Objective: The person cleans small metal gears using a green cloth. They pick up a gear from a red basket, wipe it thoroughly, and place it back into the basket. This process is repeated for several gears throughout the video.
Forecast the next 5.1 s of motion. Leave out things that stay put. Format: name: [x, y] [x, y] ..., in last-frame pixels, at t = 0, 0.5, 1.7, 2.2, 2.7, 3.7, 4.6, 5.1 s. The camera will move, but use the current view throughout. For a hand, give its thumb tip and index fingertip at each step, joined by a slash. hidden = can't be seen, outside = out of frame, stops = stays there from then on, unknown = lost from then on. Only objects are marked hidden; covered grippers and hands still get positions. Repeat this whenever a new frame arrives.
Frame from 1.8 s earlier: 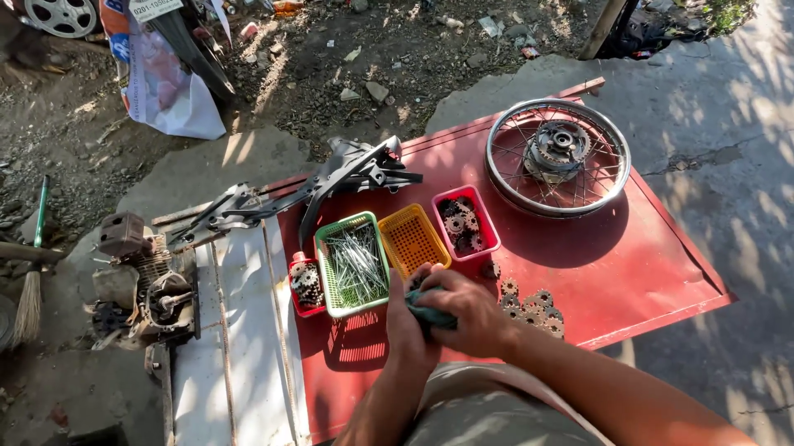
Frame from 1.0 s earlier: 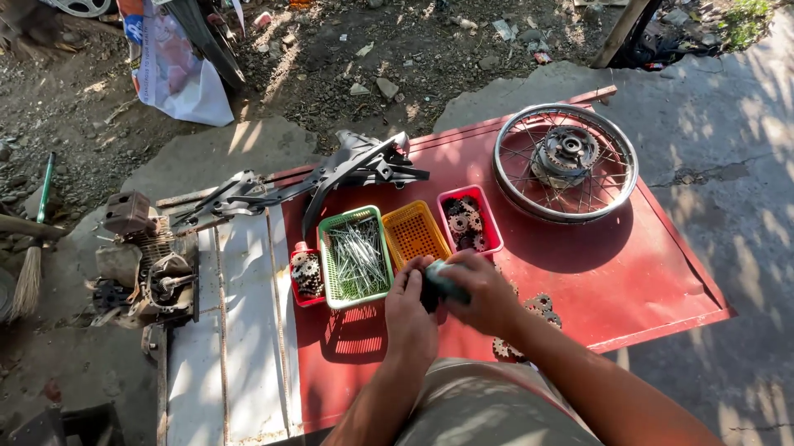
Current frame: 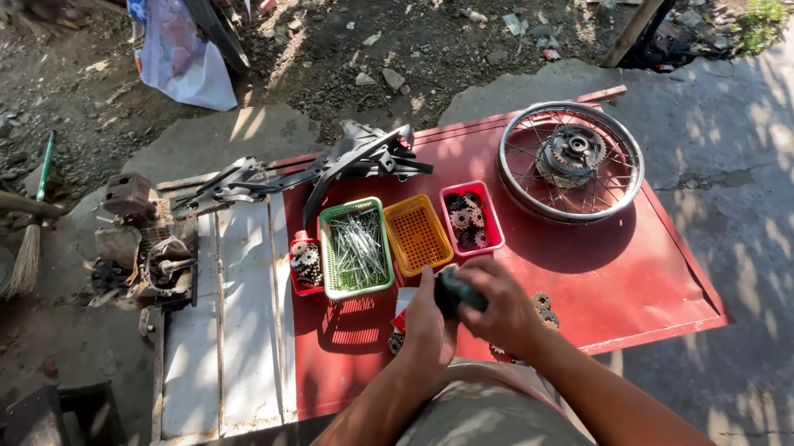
green cloth: [462, 291] [469, 281] [453, 299] [455, 310] [451, 310] [469, 279] [456, 268] [437, 287]
left hand: [423, 271]/[452, 271] [428, 270]/[462, 273] [419, 263]/[454, 273] [423, 264]/[459, 261] [415, 266]/[449, 259] [430, 266]/[466, 264] [424, 260]/[444, 272] [410, 267]/[435, 264]
right hand: [465, 307]/[455, 273] [471, 294]/[462, 265] [451, 318]/[439, 290] [450, 329]/[435, 300] [452, 331]/[441, 302] [468, 292]/[462, 267] [453, 282]/[445, 252] [439, 309]/[430, 277]

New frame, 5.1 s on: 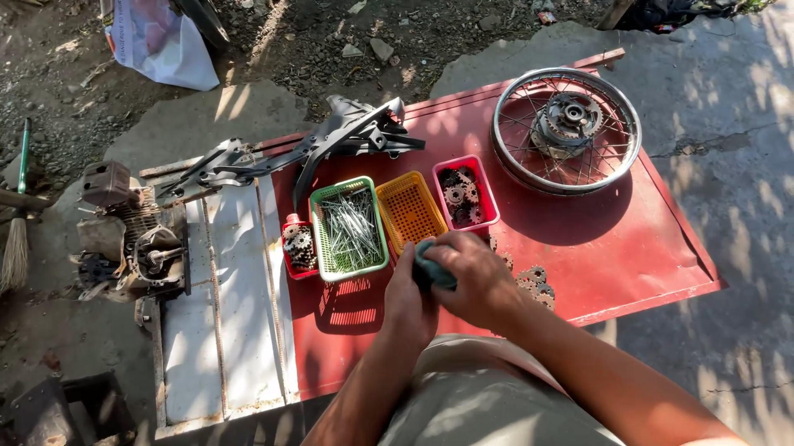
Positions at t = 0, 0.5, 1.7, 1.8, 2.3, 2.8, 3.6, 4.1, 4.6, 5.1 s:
green cloth: [433, 266] [466, 260] [490, 293] [480, 290] [456, 305] [448, 295] [454, 271] [444, 285] [444, 289] [464, 273]
small dark metal gear: [437, 267] [442, 266] hidden hidden hidden hidden [436, 283] [433, 269] hidden hidden
left hand: [404, 247]/[430, 243] [427, 235]/[451, 243] [461, 254]/[498, 268] [455, 254]/[488, 269] [430, 265]/[466, 275] [409, 269]/[441, 264] [417, 258]/[448, 262] [418, 249]/[447, 256] [423, 251]/[449, 254] [445, 261]/[459, 280]
right hand: [435, 289]/[425, 256] [466, 273]/[457, 250] [485, 297]/[481, 267] [482, 303]/[471, 268] [452, 312]/[443, 297] [446, 297]/[436, 283] [455, 281]/[446, 254] [444, 298]/[431, 279] [441, 297]/[427, 277] [455, 270]/[447, 255]

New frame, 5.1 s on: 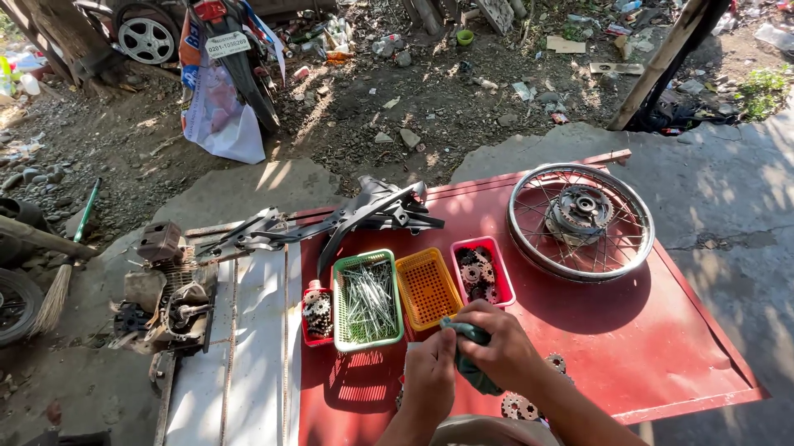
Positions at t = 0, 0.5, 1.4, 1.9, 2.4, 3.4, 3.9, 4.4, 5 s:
green cloth: [469, 347] [472, 361] [475, 372] [459, 354] [470, 347] [460, 356] [453, 346] [434, 356] [452, 346]
left hand: [450, 334]/[464, 354] [446, 336]/[439, 316] [449, 346]/[448, 325] [450, 354]/[443, 322] [450, 349]/[460, 329] [435, 341]/[455, 327] [427, 341]/[449, 324] [398, 325]/[435, 314] [407, 327]/[443, 316]
right hand: [460, 343]/[453, 328] [464, 361]/[453, 342] [463, 373]/[454, 351] [444, 362]/[447, 339] [461, 348]/[459, 330] [445, 362]/[444, 340] [454, 347]/[446, 325] [425, 369]/[422, 343] [448, 351]/[441, 331]

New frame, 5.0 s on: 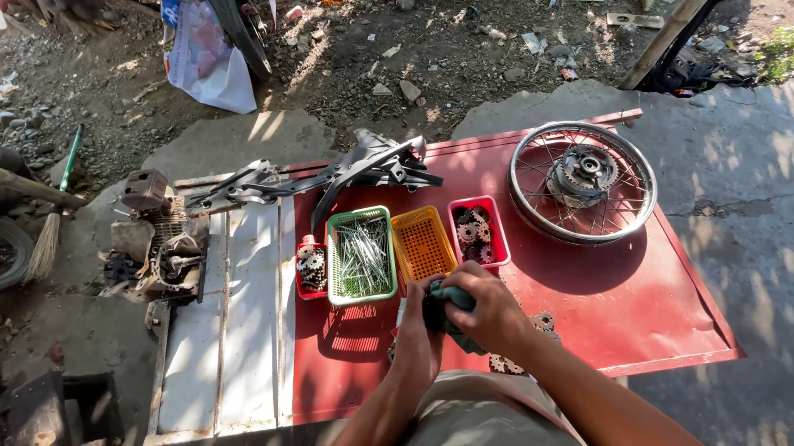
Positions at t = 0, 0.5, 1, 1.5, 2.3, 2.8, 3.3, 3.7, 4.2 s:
green cloth: [455, 306] [451, 312] [439, 325] [448, 310] [455, 302] [444, 320] [453, 308] [453, 312] [466, 305]
small dark metal gear: [432, 311] [429, 301] [425, 291] [424, 298] [428, 300] [430, 286] [426, 298] [430, 296] hidden
left hand: [410, 285]/[448, 276] [422, 286]/[459, 279] [401, 283]/[439, 272] [400, 283]/[437, 270] [410, 274]/[435, 264] [412, 273]/[437, 265] [411, 276]/[437, 268] [416, 278]/[440, 269] [437, 284]/[460, 276]
right hand: [451, 310]/[444, 290] [435, 318]/[433, 297] [432, 344]/[424, 315] [445, 324]/[437, 298] [446, 303]/[438, 282] [433, 333]/[422, 306] [446, 321]/[438, 295] [446, 324]/[436, 297] [455, 305]/[449, 286]

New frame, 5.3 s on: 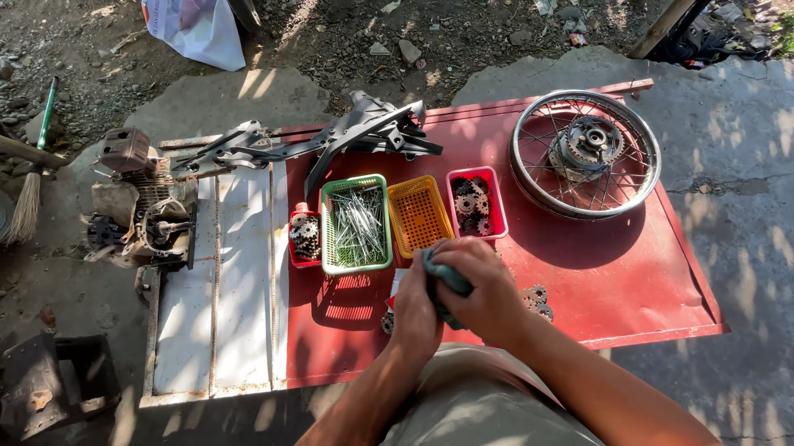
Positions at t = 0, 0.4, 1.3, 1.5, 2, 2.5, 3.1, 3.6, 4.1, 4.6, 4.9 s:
green cloth: [447, 280] [438, 277] [440, 300] [449, 275] [440, 294] [440, 295] [449, 282] [450, 297] [446, 289] [450, 287] [446, 299]
small dark metal gear: hidden hidden [430, 266] [434, 287] [430, 267] [428, 272] hidden hidden hidden hidden [411, 267]
left hand: [414, 253]/[448, 258] [408, 253]/[438, 252] [402, 256]/[448, 253] [411, 257]/[457, 254] [408, 252]/[447, 251] [401, 254]/[441, 252] [423, 265]/[446, 289] [418, 255]/[444, 285] [414, 251]/[439, 261] [424, 253]/[443, 275] [384, 253]/[422, 256]
right hand: [435, 282]/[429, 261] [429, 281]/[423, 263] [437, 313]/[429, 294] [449, 288]/[444, 269] [432, 306]/[433, 286] [437, 311]/[435, 289] [437, 288]/[429, 266] [442, 297]/[426, 281] [436, 294]/[414, 270] [440, 291]/[425, 268] [440, 306]/[429, 291]

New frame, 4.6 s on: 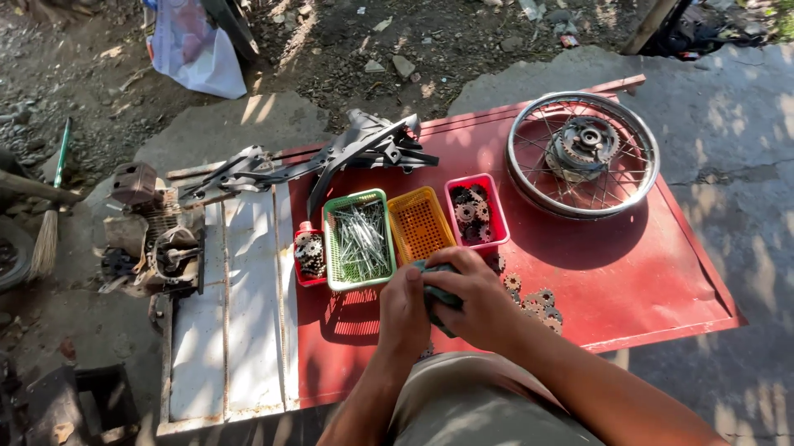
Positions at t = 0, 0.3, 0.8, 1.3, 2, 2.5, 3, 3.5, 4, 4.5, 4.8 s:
green cloth: [440, 295] [440, 306] [434, 304] [448, 292] [441, 309] [442, 310] [436, 316] [454, 307] [457, 302] [458, 300] [437, 320]
small dark metal gear: hidden [401, 278] [406, 292] [407, 299] [413, 300] [412, 305] [414, 311] [418, 309] [418, 308] [415, 304] [409, 296]
left hand: [409, 263]/[433, 283] [371, 267]/[413, 266] [376, 267]/[414, 282] [396, 264]/[409, 274] [400, 271]/[415, 279] [402, 278]/[413, 281] [403, 278]/[417, 283] [408, 277]/[415, 282] [409, 277]/[414, 284] [396, 274]/[409, 283] [385, 275]/[409, 291]
right hand: [431, 299]/[414, 278] [435, 314]/[422, 300] [431, 313]/[419, 292] [443, 293]/[432, 275] [435, 320]/[421, 297] [440, 320]/[427, 298] [437, 333]/[419, 313] [453, 314]/[439, 295] [453, 304]/[441, 290] [454, 299]/[442, 286] [438, 330]/[417, 311]

